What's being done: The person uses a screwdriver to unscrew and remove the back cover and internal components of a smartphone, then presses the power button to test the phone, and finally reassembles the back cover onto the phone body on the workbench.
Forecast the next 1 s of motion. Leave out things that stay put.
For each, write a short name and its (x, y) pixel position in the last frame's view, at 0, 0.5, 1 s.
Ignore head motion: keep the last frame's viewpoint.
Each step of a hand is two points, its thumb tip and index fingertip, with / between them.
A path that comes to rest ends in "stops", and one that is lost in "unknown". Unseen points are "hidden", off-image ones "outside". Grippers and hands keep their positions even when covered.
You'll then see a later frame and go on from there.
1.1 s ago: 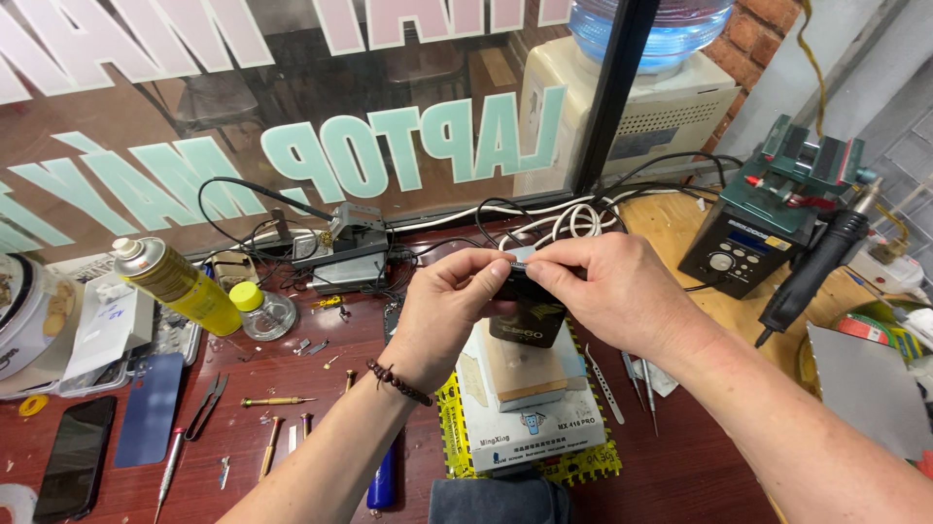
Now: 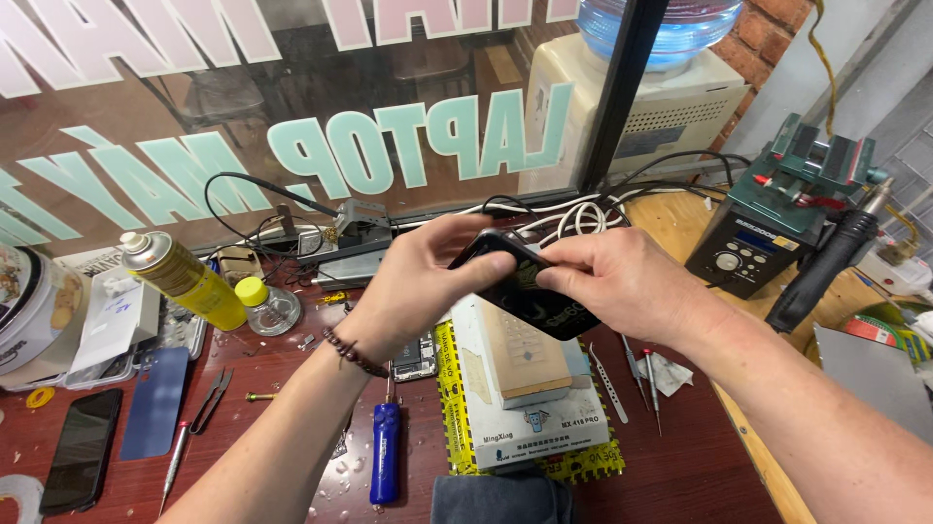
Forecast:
black smartphone: (525, 285) (504, 285) (510, 281)
left hand: (497, 261)/(493, 234) (470, 252)/(474, 248) (455, 255)/(461, 259)
right hand: (546, 279)/(536, 272) (552, 275)/(539, 265) (574, 234)/(552, 257)

